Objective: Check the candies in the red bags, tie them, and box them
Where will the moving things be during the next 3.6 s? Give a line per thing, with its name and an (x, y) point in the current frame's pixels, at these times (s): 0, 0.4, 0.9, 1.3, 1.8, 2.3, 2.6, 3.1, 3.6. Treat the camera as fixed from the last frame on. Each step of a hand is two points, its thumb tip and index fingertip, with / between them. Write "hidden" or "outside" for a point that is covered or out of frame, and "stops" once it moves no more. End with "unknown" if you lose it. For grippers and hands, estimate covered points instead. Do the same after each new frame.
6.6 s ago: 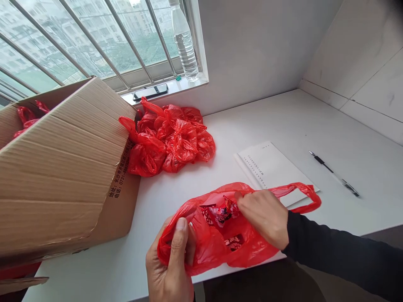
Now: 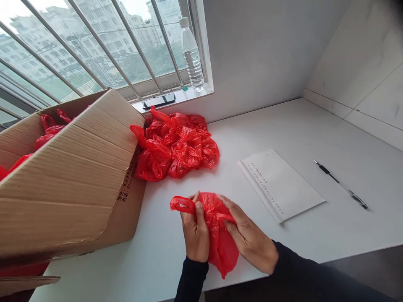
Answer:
red plastic bag of candies: (215, 230) (212, 231) (213, 230) (203, 226) (212, 216) (209, 221) (203, 215) (213, 220) (200, 223)
left hand: (198, 203)/(198, 192) (204, 207)/(201, 193) (194, 205)/(197, 194) (176, 201)/(183, 194) (178, 213)/(190, 202) (189, 208)/(185, 195) (198, 208)/(193, 193) (172, 213)/(187, 209) (168, 206)/(186, 202)
right hand: (225, 220)/(216, 197) (215, 229)/(209, 204) (223, 224)/(213, 203) (240, 215)/(224, 231) (257, 188)/(240, 201) (218, 221)/(209, 198) (207, 226)/(201, 207) (253, 185)/(244, 203) (222, 219)/(211, 208)

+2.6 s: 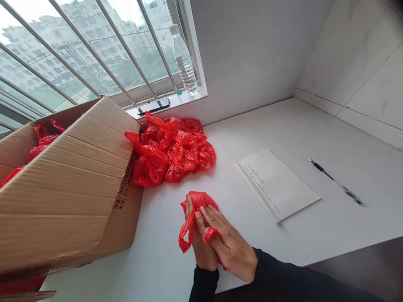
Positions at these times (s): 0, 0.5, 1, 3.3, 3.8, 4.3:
red plastic bag of candies: (201, 220) (210, 225) (197, 229) hidden hidden hidden
left hand: (195, 212)/(191, 197) (168, 220)/(184, 214) (164, 213)/(184, 207) (192, 253)/(187, 236) (177, 257)/(177, 239) (162, 246)/(171, 228)
right hand: (205, 231)/(199, 211) (248, 188)/(239, 206) (218, 223)/(208, 212) unknown

